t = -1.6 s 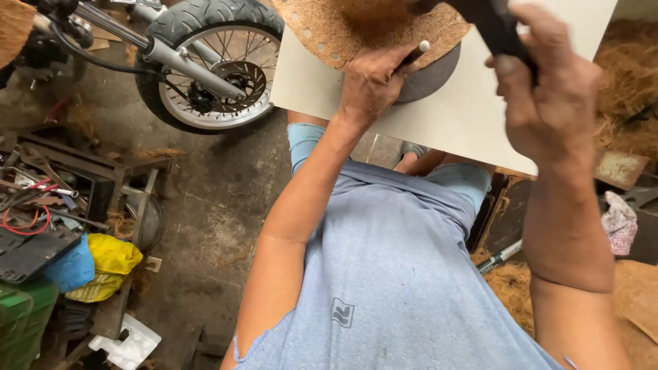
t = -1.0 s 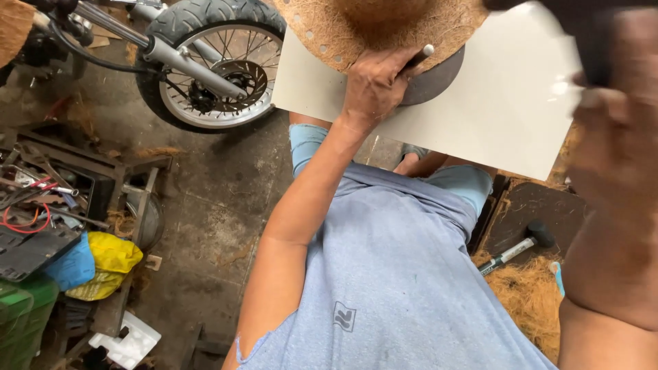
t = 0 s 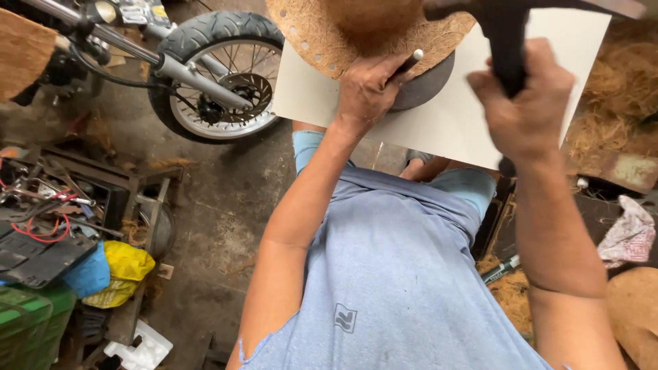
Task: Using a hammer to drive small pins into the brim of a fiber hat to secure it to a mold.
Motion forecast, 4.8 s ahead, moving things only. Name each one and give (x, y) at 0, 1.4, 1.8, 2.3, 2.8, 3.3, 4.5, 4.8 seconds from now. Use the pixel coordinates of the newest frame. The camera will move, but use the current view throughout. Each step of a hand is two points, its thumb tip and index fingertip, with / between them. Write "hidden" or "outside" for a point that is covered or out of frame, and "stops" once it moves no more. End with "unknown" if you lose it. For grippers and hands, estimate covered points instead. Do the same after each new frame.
brown fiber hat with holes in the brim: (370, 23) (374, 7) (375, 15) (375, 19) stops
claw hammer with black handle: (509, 62) (486, 43) (448, 45) (444, 45) (444, 47) (439, 46) (439, 46) (577, 50)
small metal punch pin: (408, 64) (430, 60) (410, 65) (406, 66) stops
left hand: (409, 73)/(408, 56) (335, 56)/(310, 22) (334, 55)/(315, 23) (336, 55)/(313, 22) (336, 55)/(314, 22) (334, 56)/(296, 26) (400, 69)/(412, 44) (404, 72)/(411, 46)
right hand: (465, 69)/(491, 62) (454, 48)/(470, 33) (422, 56)/(433, 39) (420, 56)/(429, 37) (419, 57)/(427, 39) (410, 55)/(423, 36) (409, 54)/(421, 35) (578, 71)/(564, 63)

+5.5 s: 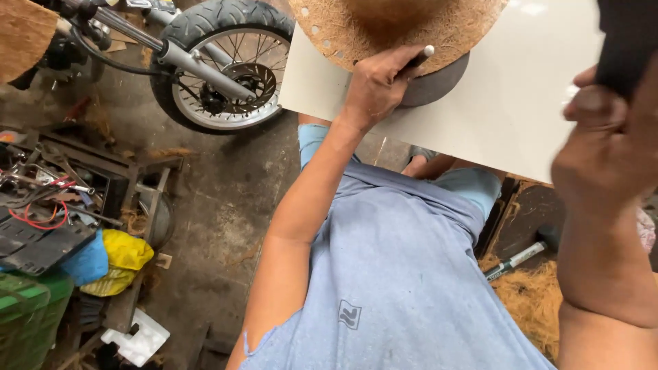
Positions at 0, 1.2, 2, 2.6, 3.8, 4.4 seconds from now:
brown fiber hat with holes in the brim: (394, 21) (392, 14) (391, 23) (367, 25) (377, 31) (377, 31)
claw hammer with black handle: (623, 60) (460, 52) (471, 51) (450, 56) (450, 50) (444, 52)
left hand: (419, 70)/(427, 46) (374, 62)/(321, 41) (356, 59)/(332, 31) (354, 58)/(332, 32) (336, 56)/(298, 40) (334, 82)/(317, 68)
right hand: (607, 78)/(623, 35) (433, 59)/(441, 52) (444, 56)/(451, 50) (426, 69)/(437, 61) (426, 61)/(448, 66) (423, 62)/(436, 62)

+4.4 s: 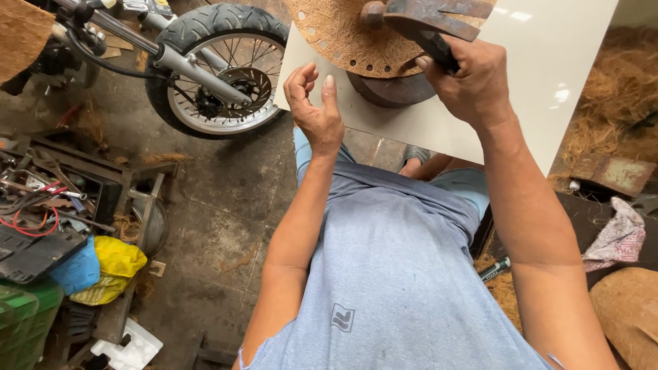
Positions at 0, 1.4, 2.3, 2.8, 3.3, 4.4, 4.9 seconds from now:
brown fiber hat with holes in the brim: (365, 33) (365, 33) (365, 33) (365, 33) (365, 33) outside outside
claw hammer with black handle: (438, 49) (530, 45) (495, 67) (527, 61) (503, 107) (529, 65) (529, 65)
small metal punch pin: (411, 65) (418, 59) (415, 68) (417, 60) (412, 71) (412, 67) (488, 69)
left hand: (331, 80)/(313, 66) (414, 71)/(420, 47) (416, 75)/(420, 54) (417, 68)/(422, 47) (424, 77)/(422, 59) (406, 77)/(417, 56) (334, 70)/(296, 54)
right hand: (418, 59)/(430, 59) (527, 69)/(551, 16) (510, 98)/(504, 51) (518, 93)/(537, 31) (486, 91)/(513, 70) (423, 60)/(418, 50) (504, 20)/(496, 23)

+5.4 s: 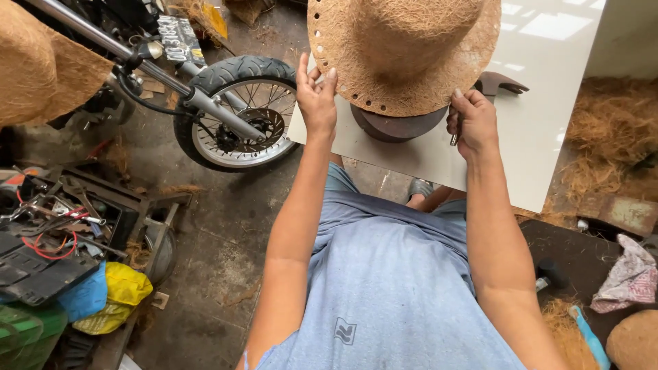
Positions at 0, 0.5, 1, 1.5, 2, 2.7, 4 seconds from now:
small metal punch pin: (455, 128) (433, 98) (421, 101) (417, 102) (414, 102) stops
left hand: (335, 73)/(303, 55) (411, 142)/(398, 118) (415, 148)/(407, 122) (413, 147)/(407, 125) (403, 153)/(404, 134) (374, 115)/(364, 97) (407, 115)/(400, 79)
right hand: (459, 91)/(459, 103) (429, 93)/(445, 84) (415, 96)/(428, 89) (416, 101)/(426, 90) (415, 102)/(420, 92) (409, 104)/(414, 93) (414, 102)/(416, 91)

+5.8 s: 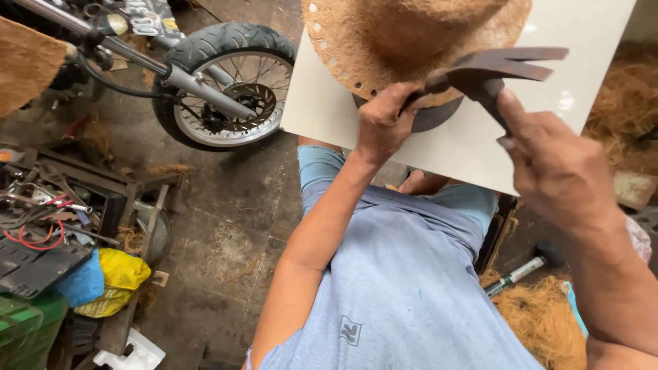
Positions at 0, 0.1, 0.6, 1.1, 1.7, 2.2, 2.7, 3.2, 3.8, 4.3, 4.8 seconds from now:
brown fiber hat with holes in the brim: (411, 29) (411, 29) (411, 29) (411, 29) (411, 29) (415, 37) (410, 38) (404, 47) stops
claw hammer with black handle: (496, 103) (523, 109) (529, 119) (506, 124) (487, 118) (491, 122) stops
small metal punch pin: (414, 98) (419, 97) (412, 97) (410, 93) (410, 91) (399, 96) (446, 83) (427, 90) (425, 92) (427, 92) (420, 94)
left hand: (422, 104)/(421, 88) (421, 104)/(421, 87) (419, 103)/(419, 87) (420, 105)/(419, 84) (365, 88)/(323, 73) (374, 90)/(344, 74) (368, 86)/(346, 73) (356, 85)/(339, 67) stops
right hand: (514, 136)/(509, 97) (537, 135)/(539, 92) (520, 130)/(547, 79) (495, 110)/(513, 100) (476, 107)/(488, 100) (396, 97)/(402, 87) (461, 72)/(458, 70) (426, 87)/(429, 82) (423, 92)/(427, 85) (421, 93)/(428, 85) (412, 97)/(417, 88)

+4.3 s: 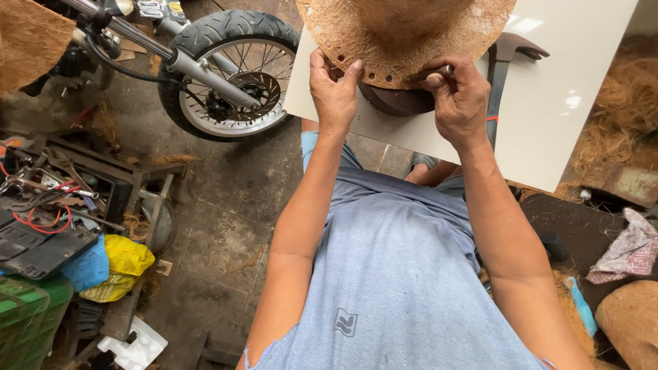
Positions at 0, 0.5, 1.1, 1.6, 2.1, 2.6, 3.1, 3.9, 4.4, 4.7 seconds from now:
claw hammer with black handle: (496, 98) (496, 98) (496, 98) (496, 98) (496, 98) (550, 107) (570, 98) (547, 104) (523, 117) (516, 111)
small metal punch pin: (430, 74) (423, 76) (422, 73) (419, 71) (413, 72) (413, 73) (410, 77) (407, 76) (388, 54) (382, 57)
left hand: (357, 66)/(339, 49) (357, 67)/(340, 48) (350, 62)/(321, 43) (417, 84)/(410, 59) (418, 81)/(420, 62) (419, 84)/(418, 65) (417, 85)/(417, 68) (417, 84)/(417, 68) (404, 68)/(396, 66) (398, 62)/(388, 54)
right hand: (424, 74)/(431, 66) (415, 78)/(420, 69) (413, 75)/(417, 67) (412, 74)/(417, 66) (488, 83)/(509, 67) (531, 121)/(558, 94) (567, 136)/(585, 97) (521, 118)/(549, 64) (518, 103)/(528, 81) (504, 95)/(514, 82)

